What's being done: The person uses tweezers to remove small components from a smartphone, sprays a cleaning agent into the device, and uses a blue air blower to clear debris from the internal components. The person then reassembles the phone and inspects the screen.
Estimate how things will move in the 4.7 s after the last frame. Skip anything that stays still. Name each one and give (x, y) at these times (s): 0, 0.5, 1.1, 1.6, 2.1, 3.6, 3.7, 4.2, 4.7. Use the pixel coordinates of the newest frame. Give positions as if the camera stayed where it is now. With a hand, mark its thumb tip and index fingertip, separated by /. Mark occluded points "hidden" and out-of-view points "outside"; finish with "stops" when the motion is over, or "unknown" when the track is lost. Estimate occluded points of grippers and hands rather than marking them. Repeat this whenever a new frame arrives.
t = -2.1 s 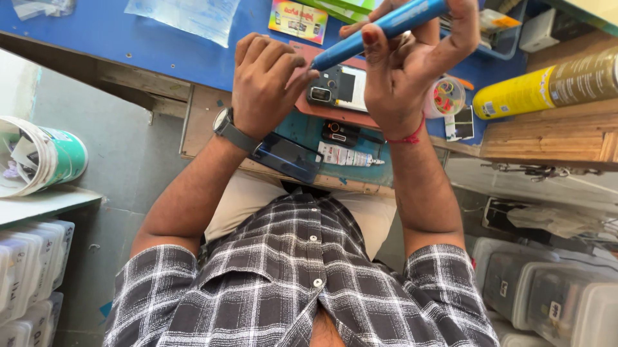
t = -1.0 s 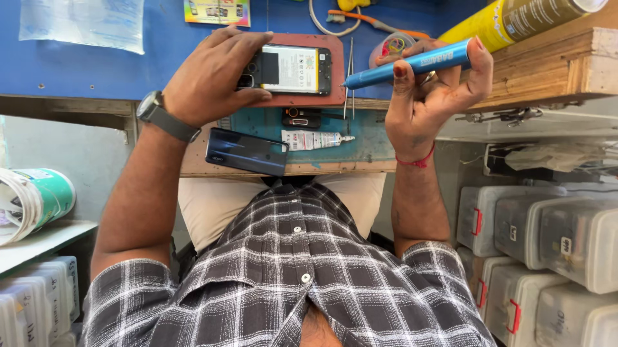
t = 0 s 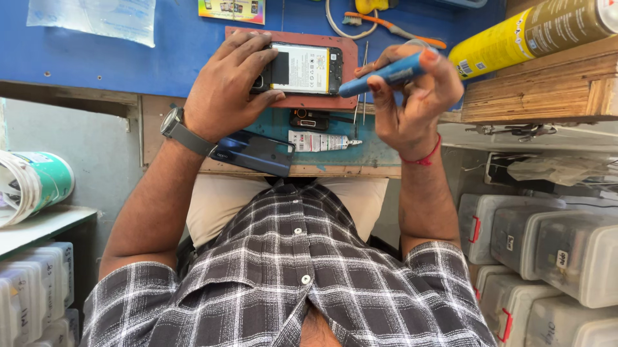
blue precision screwdriver: (384, 75) (384, 60) (413, 63) (396, 73) (377, 70) (392, 58) (397, 64) (406, 54) (404, 56)
left hand: (279, 96)/(273, 50) (309, 120)/(315, 86) (326, 108)/(320, 84) (233, 71)/(227, 58) (207, 62)/(204, 49) (320, 105)/(316, 88) (322, 99)/(313, 87) (218, 64)/(214, 55) (214, 65)/(211, 53)
right hand: (370, 81)/(427, 58) (367, 62)/(424, 29) (396, 62)/(476, 41) (385, 69)/(458, 50) (360, 75)/(418, 48) (374, 60)/(445, 33) (378, 65)/(461, 40) (394, 49)/(468, 29) (392, 52)/(461, 33)

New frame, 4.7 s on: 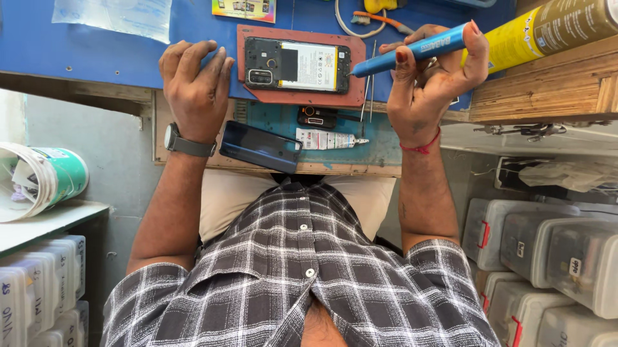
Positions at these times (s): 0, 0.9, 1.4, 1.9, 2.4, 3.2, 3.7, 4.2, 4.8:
blue precision screwdriver: (411, 53) (390, 37) (403, 38) (415, 34) (397, 35) (416, 33) (415, 37) (390, 32) (389, 25)
left hand: (226, 63)/(223, 51) (301, 96)/(298, 76) (333, 102)/(330, 81) (251, 59)/(246, 54) (221, 60)/(220, 49) (223, 62)/(222, 50) (223, 62)/(224, 50) (224, 61)/(222, 51) (339, 111)/(343, 84)
right hand: (399, 49)/(468, 29) (377, 31)/outside (387, 37)/(457, 3) (409, 26)/(481, 4) (386, 34)/(445, 8) (407, 26)/(478, 5) (406, 32)/(480, 9) (378, 30)/(431, 1) (384, 22)/outside

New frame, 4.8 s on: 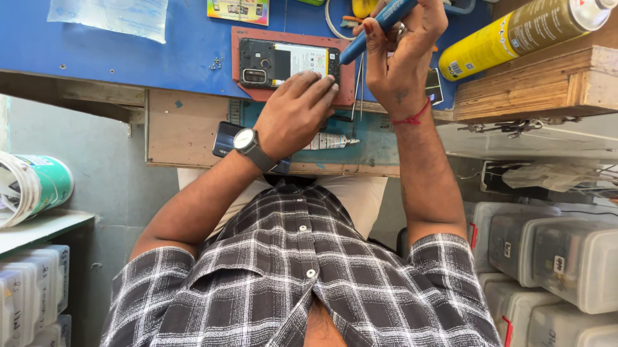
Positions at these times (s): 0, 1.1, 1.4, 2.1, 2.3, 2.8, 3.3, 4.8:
blue precision screwdriver: (377, 26) (372, 43) (358, 36) (367, 31) (367, 30) (374, 25) (396, 25) (368, 16)
left hand: (330, 111)/(335, 84) (216, 61)/(214, 52) (216, 63)/(214, 55) (219, 63)/(214, 54) (220, 63)/(215, 47) (312, 89)/(308, 74) (244, 55)/(239, 49) (274, 72)/(272, 55)
right hand: (372, 24)/outside (358, 47)/(409, 17) (343, 45)/(384, 11) (356, 31)/outside (357, 27)/outside (367, 20)/outside (391, 14)/outside (365, 6)/outside

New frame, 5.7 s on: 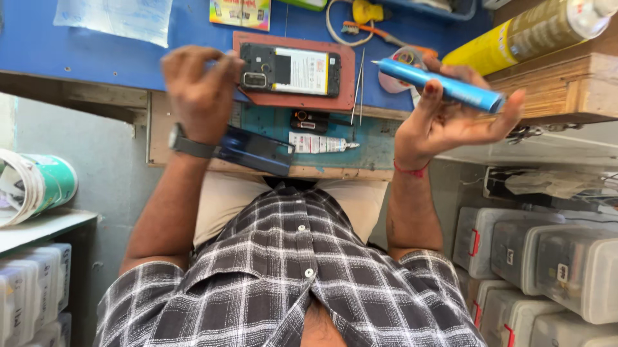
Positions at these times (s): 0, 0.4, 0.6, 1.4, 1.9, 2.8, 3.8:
blue precision screwdriver: (439, 86) (386, 100) (383, 89) stops
opened smartphone with cracked screen: (290, 70) (290, 70) (290, 70) (291, 82) (298, 125) (325, 121) (320, 124)
left hand: (244, 62)/(238, 58) (226, 70)/(216, 45) (265, 94)/(245, 31) (276, 105)/(272, 63) (295, 118)/(312, 92) (316, 123)/(334, 90) (322, 122)/(339, 94)
right hand: (432, 82)/(510, 93) (378, 118)/(392, 129) (375, 119)/(380, 115) (321, 78)/(311, 62) (321, 107)/(310, 96) (318, 160)/(323, 165) (321, 162)/(321, 165)

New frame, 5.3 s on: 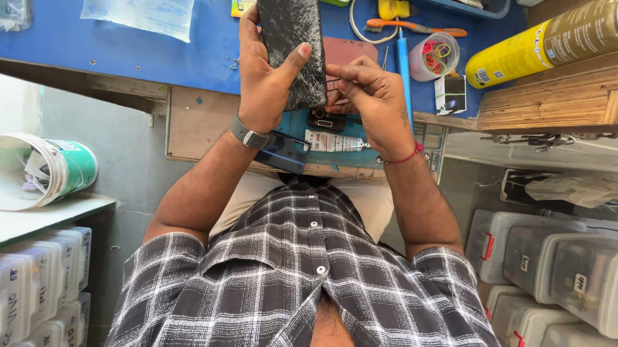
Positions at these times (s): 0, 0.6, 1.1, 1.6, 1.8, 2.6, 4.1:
opened smartphone with cracked screen: (293, 50) (249, 50) (323, 79) (344, 41) (342, 38) (349, 42) (333, 59)
small black SIM tray: (333, 85) (312, 70) hidden hidden hidden hidden hidden
left hand: (307, 49)/(272, 6) (248, 46)/(227, 7) (310, 81)/(312, 46) (321, 37)/outside (316, 46)/outside (321, 64)/(349, 25) (303, 66)/(312, 58)
right hand: (340, 83)/(328, 70) (314, 68)/(315, 62) (335, 64)/(323, 46) (323, 71)/(355, 0) (310, 77)/outside (316, 65)/(348, 19) (310, 75)/(343, 32)

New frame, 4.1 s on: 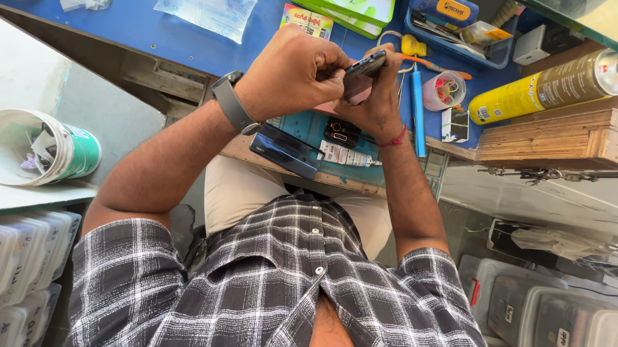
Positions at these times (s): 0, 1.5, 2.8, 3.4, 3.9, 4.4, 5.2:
opened smartphone with cracked screen: (361, 75) (267, 19) (405, 55) (388, 59) (391, 57) (390, 54) (384, 58)
small black SIM tray: hidden (317, 71) (285, 51) stops
left hand: (339, 74)/(348, 69) (198, 10)/outside (340, 101)/(363, 79) (338, 96)/(352, 76) (346, 93)/(358, 75) (353, 83)/(367, 60) (364, 82)/(371, 62)
right hand: (335, 91)/(372, 56) (316, 69)/(324, 58) (392, 70)/(443, 30) (358, 80)/(436, 35) (348, 97)/(433, 38) (348, 78)/(428, 31) (349, 81)/(429, 31)

